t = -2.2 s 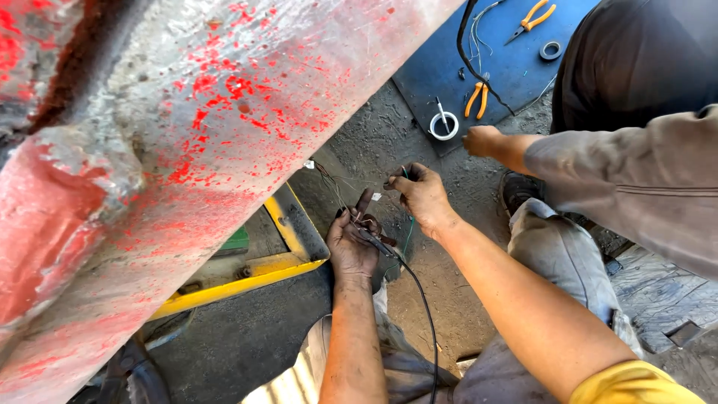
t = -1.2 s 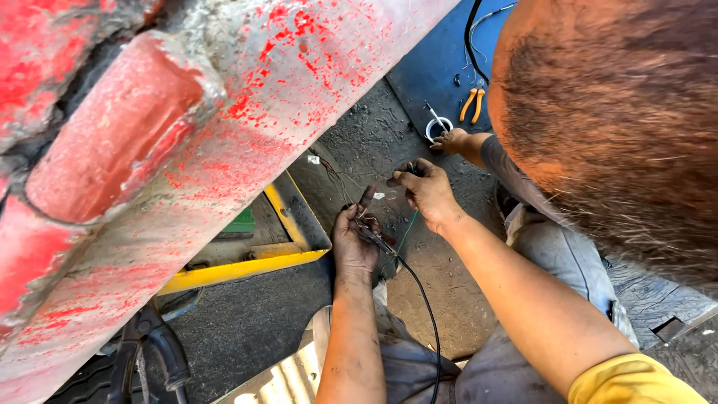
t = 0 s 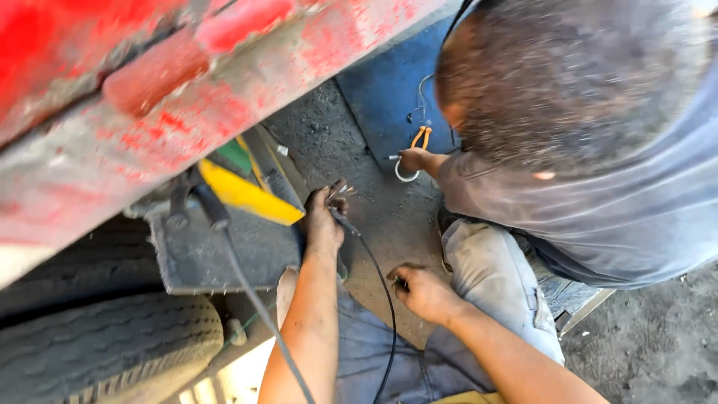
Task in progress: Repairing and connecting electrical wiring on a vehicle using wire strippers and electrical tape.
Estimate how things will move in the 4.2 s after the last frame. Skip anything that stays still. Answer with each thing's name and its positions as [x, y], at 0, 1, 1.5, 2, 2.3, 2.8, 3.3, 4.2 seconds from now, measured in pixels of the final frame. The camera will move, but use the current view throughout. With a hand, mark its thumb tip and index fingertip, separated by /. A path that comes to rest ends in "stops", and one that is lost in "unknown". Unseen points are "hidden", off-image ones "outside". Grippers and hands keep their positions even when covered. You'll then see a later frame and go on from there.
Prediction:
black cable with thick sleeve and stripped wire ends: [348, 226] [347, 225] [345, 222] [352, 218] [352, 213] stops
thin green wire: hidden [399, 295] [398, 284] [402, 277] stops
bundle of thin wires with white tape labels: hidden [314, 190] [313, 182] [322, 174] [321, 167] [321, 172] [324, 168] [325, 166]
left hand: [323, 186]/[333, 181] [325, 190]/[324, 193] [326, 188]/[324, 192] [334, 181]/[338, 186] stops
right hand: [398, 286]/[396, 278] [414, 283]/[411, 283] [414, 276]/[411, 274] [413, 278]/[411, 273] [421, 281]/[417, 275] stops

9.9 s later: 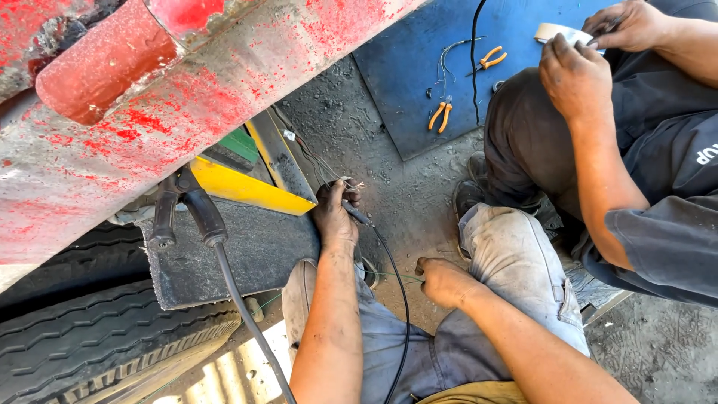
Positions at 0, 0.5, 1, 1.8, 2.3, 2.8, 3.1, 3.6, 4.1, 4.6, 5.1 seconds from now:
black cable with thick sleeve and stripped wire ends: [357, 213] [357, 217] [357, 217] [358, 217] [357, 216] [353, 224] [349, 222] [355, 219] [357, 221] [352, 232] [355, 232]
thin green wire: [411, 278] [412, 253] [402, 242] [400, 247] [400, 255] [401, 246] [417, 270] [439, 341] [430, 356] [429, 337] [385, 266]
left hand: [339, 181]/[337, 184] [343, 181]/[335, 187] [341, 181]/[334, 187] [342, 180]/[337, 185] [341, 181]/[336, 189] [336, 185]/[331, 193] [334, 184]/[330, 193] [338, 182]/[337, 184] [342, 185]/[343, 183] [340, 199]/[333, 187] [339, 196]/[342, 202]
right hand: [425, 283]/[423, 272] [428, 262]/[427, 258] [410, 241]/[412, 242] [402, 204]/[399, 214] [396, 216]/[395, 222] [414, 225]/[410, 217] [436, 250]/[424, 241] [457, 335]/[439, 307] [445, 356]/[427, 334] [444, 337]/[425, 313] [385, 275]/[383, 248]

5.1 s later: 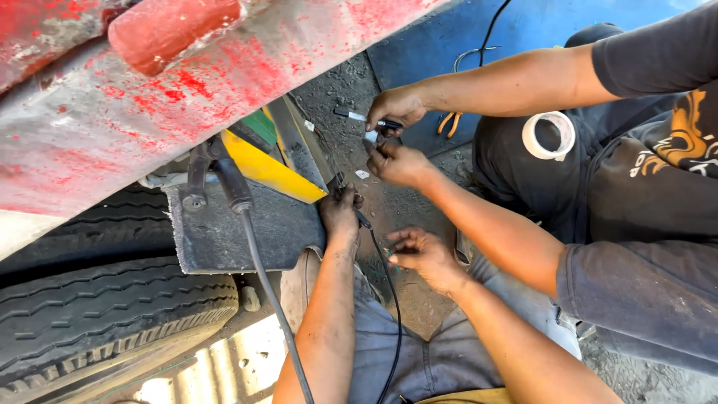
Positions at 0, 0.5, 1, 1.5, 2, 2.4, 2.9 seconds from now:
thin green wire: [392, 251] [392, 252] [396, 246] [399, 240] [402, 229] [400, 239] [399, 237]
left hand: [350, 183]/[352, 190] [351, 183]/[353, 191] [348, 183]/[350, 189] [347, 182]/[345, 182] [351, 183]/[344, 179] stops
right hand: [392, 260]/[391, 235] [393, 259]/[392, 242] [396, 253]/[395, 241] [391, 220]/[392, 217] [400, 199]/[397, 200] [404, 215]/[404, 208] [395, 207]/[395, 205]

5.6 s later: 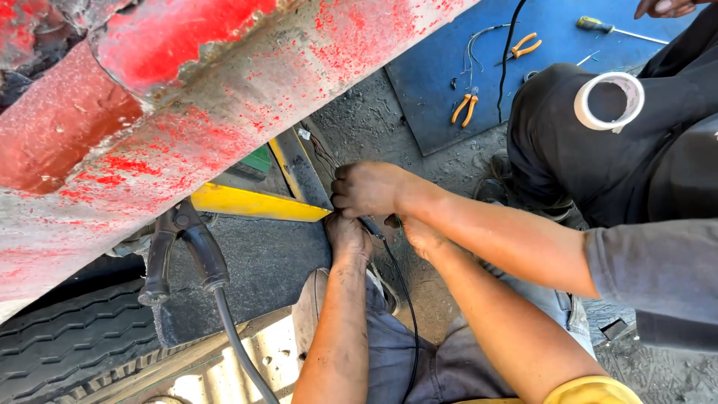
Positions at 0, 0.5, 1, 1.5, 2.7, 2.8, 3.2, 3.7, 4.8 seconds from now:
right hand: [356, 209]/[367, 201] [390, 207]/[385, 205] [386, 208]/[386, 209] [369, 199]/[365, 188] [365, 192]/[361, 193] [366, 191]/[362, 194] [367, 184]/[362, 191] [369, 184]/[365, 193] [375, 184]/[369, 187]

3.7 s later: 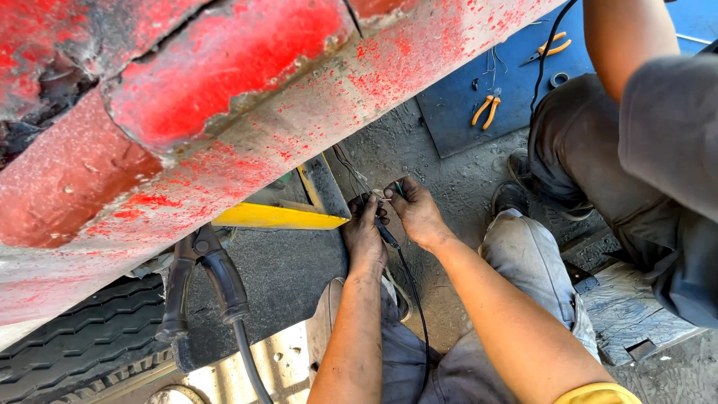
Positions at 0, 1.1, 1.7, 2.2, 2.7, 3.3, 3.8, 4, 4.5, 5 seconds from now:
thin green wire: [398, 190] [401, 189] [403, 200] [401, 206] [397, 205] [390, 204] stops
right hand: [391, 189]/[386, 198] [397, 190]/[391, 192] [403, 203]/[398, 196] [400, 208]/[396, 206] [399, 205]/[397, 202] [393, 208]/[390, 207] stops

